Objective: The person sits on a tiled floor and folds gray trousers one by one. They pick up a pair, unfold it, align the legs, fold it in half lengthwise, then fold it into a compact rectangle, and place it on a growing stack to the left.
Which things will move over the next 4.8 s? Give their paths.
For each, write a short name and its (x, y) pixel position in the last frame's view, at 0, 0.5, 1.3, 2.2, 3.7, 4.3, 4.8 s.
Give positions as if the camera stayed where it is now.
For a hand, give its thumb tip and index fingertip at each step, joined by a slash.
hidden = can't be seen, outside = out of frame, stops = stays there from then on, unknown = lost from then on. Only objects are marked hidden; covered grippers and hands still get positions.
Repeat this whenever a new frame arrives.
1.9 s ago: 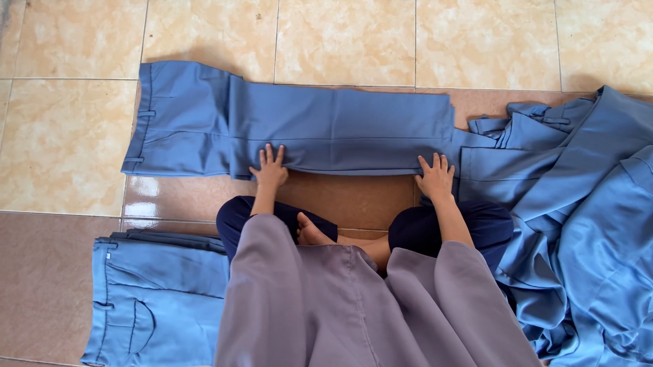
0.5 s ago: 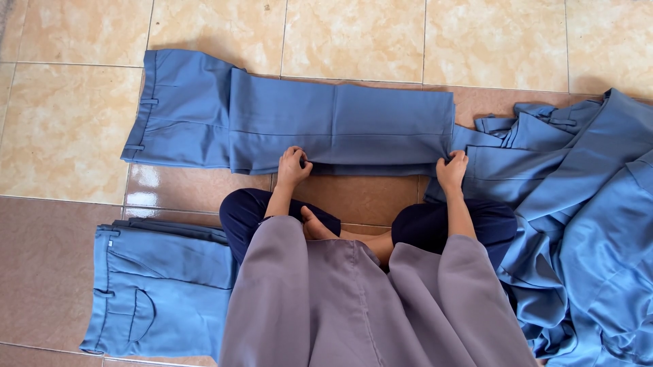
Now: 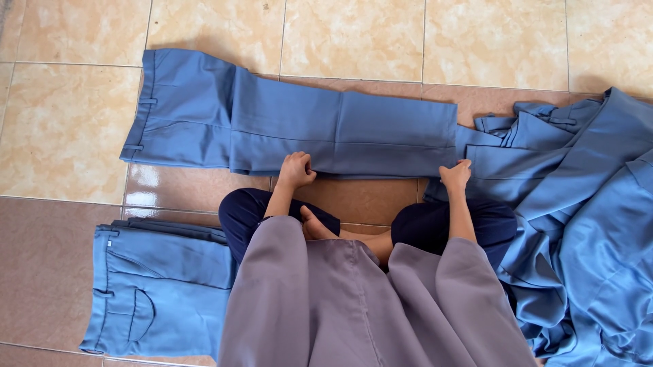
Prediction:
blue-gray trousers: (288, 120) (287, 120) (286, 120) (290, 120) (298, 122) (306, 127) (282, 124)
left hand: (310, 172)/(306, 169) (311, 163)/(306, 161) (312, 178)/(310, 172) (321, 170)/(318, 168) (311, 174)/(310, 168) (325, 179)/(326, 176) (335, 164)/(331, 160)
right hand: (440, 172)/(457, 165) (444, 165)/(458, 164) (447, 164)/(459, 165) (451, 161)/(467, 156) (491, 155)/(499, 158) (469, 144)/(477, 139) (394, 169)/(395, 165)

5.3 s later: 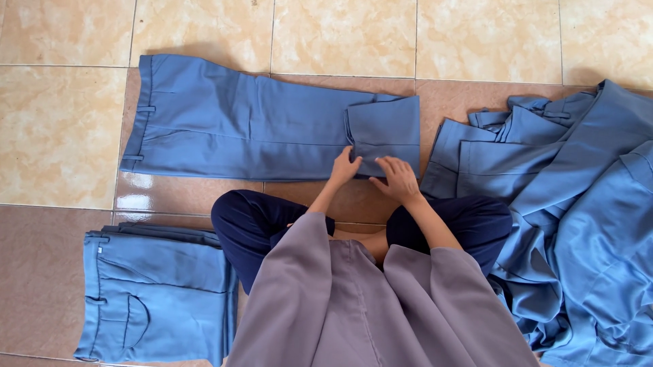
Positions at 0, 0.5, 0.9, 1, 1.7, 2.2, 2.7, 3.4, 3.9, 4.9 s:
blue-gray trousers: (270, 124) (256, 123) (249, 123) (249, 124) (254, 124) (253, 125) (288, 124) (323, 126) (390, 137) (368, 136)
left hand: (361, 157)/(352, 147) (291, 140)/(287, 131) (260, 150)/(252, 144) (263, 151)/(254, 145) (280, 150)/(265, 147) (268, 157)/(251, 145) (297, 157)/(288, 147) (283, 153)/(256, 145) (284, 151)/(269, 149) (281, 153)/(266, 150)
right hand: (370, 177)/(375, 158) (387, 166)/(397, 155) (369, 168)/(376, 165) (366, 168)/(373, 165) (392, 160)/(393, 156) (368, 173)/(370, 160) (409, 156)/(422, 148) (440, 151)/(447, 150) (503, 149)/(513, 128) (427, 162)/(415, 147)

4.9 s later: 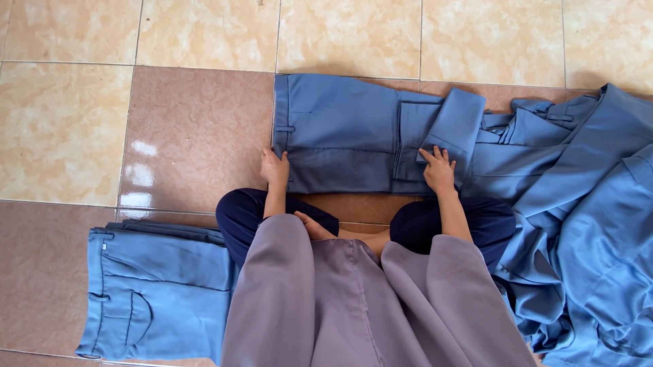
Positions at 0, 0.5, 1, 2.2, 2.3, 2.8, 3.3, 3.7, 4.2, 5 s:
blue-gray trousers: (372, 138) (370, 136) (346, 137) (335, 137) (337, 136) (355, 128) stops
left hand: (285, 153)/(271, 150) (314, 150)/(316, 147) (308, 143)/(315, 147) (334, 184)/(331, 187) (334, 180)/(329, 179) (314, 152)/(310, 144) (319, 165)/(302, 156) (321, 165)/(309, 156) (319, 170)/(302, 156) (321, 171)/(306, 159)
right hand: (431, 164)/(419, 149) (432, 154)/(429, 136) (335, 170)/(323, 157) (369, 171)/(369, 150) (369, 171)/(370, 150) (367, 166)/(368, 157) (387, 165)/(401, 163) (383, 163)/(390, 158) (389, 163)/(392, 160) (388, 163)/(396, 159)

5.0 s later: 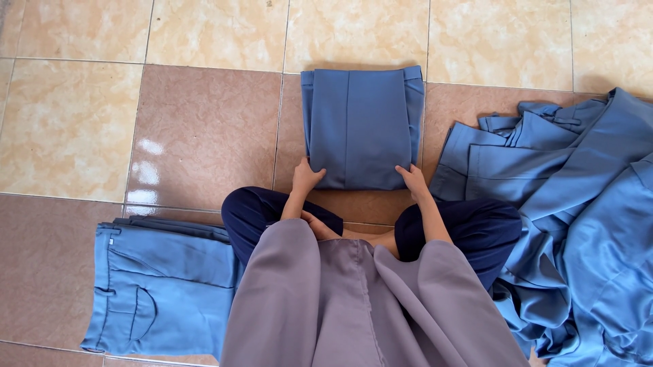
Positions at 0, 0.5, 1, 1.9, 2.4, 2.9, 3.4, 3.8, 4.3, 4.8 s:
blue-gray trousers: (361, 128) (360, 128) (362, 128) (361, 128) (360, 128) (360, 130) (360, 129) (361, 130) (379, 132) (396, 113)
left hand: (325, 171)/(309, 159) (325, 162)/(314, 150) (322, 165)/(308, 152) (327, 167)/(314, 152) (336, 160)/(320, 158) (329, 162)/(317, 166) (323, 160)/(309, 154) (349, 178)/(342, 151) (386, 160)/(371, 143) (325, 131)/(327, 130)
right hand: (392, 165)/(400, 160) (394, 161)/(396, 158) (394, 161)/(397, 157) (393, 162)/(396, 157) (392, 160)/(397, 156) (391, 164)/(400, 162) (397, 165)/(411, 160) (389, 168)/(407, 162) (402, 157)/(424, 134) (339, 155)/(336, 126)

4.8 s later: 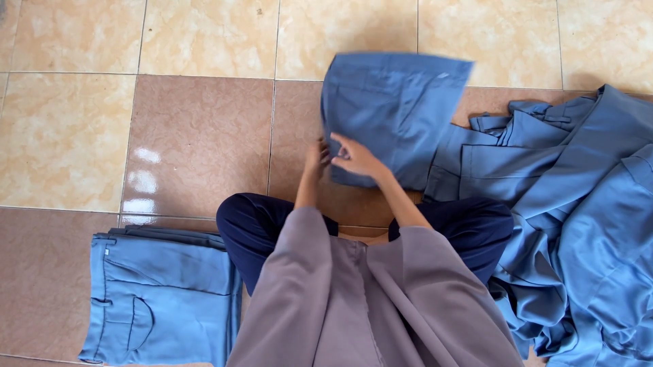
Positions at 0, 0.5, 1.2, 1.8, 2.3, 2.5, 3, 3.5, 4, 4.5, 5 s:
blue-gray trousers: (388, 117) (368, 127) (357, 135) (355, 135) (356, 135) (355, 134) (355, 134) (355, 133) (356, 133) (359, 142) (361, 148)
left hand: (319, 137)/(320, 136) (319, 154)/(312, 149) (314, 159)/(303, 161) (301, 160)/(297, 156) (302, 158)/(296, 161) (302, 159)/(296, 159) (308, 175)/(300, 175) (315, 183)/(299, 176) (316, 158)/(297, 166) (317, 175)/(304, 174) (319, 162)/(313, 163)
right hand: (332, 161)/(329, 132) (377, 166)/(382, 154) (394, 167)/(408, 162) (416, 156)/(414, 158) (405, 163)/(412, 161) (406, 163)/(412, 160) (402, 161)/(406, 170) (399, 168)/(410, 170) (397, 169)/(409, 169) (397, 178)/(411, 172) (392, 152)/(407, 162)

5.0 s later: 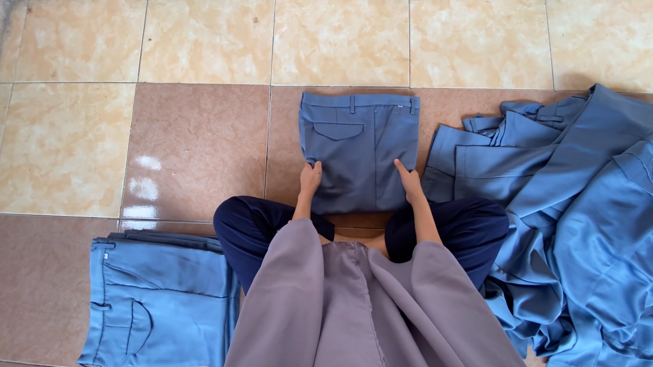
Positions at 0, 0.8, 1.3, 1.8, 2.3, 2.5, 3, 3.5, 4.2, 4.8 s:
blue-gray trousers: (359, 152) (368, 151) (340, 141) (235, 183) (106, 315) (83, 347) (147, 312) (131, 327) (137, 320) (137, 320)
left hand: (318, 167)/(313, 168) (322, 137)/(310, 150) (270, 138)/(267, 148) (158, 234)/(173, 231) outside outside (177, 357)/(172, 361) (148, 356)/outside (157, 317)/(134, 328) (144, 298)/(111, 308)
right hand: (390, 156)/(405, 166) (406, 155)/(420, 151) (398, 152)/(412, 137) (306, 173)/(305, 149) (165, 266)/(148, 247) (119, 299)/(111, 282) (177, 276)/(171, 259) (174, 278)/(156, 263) (156, 318)/(135, 300) (133, 304)/(120, 280)

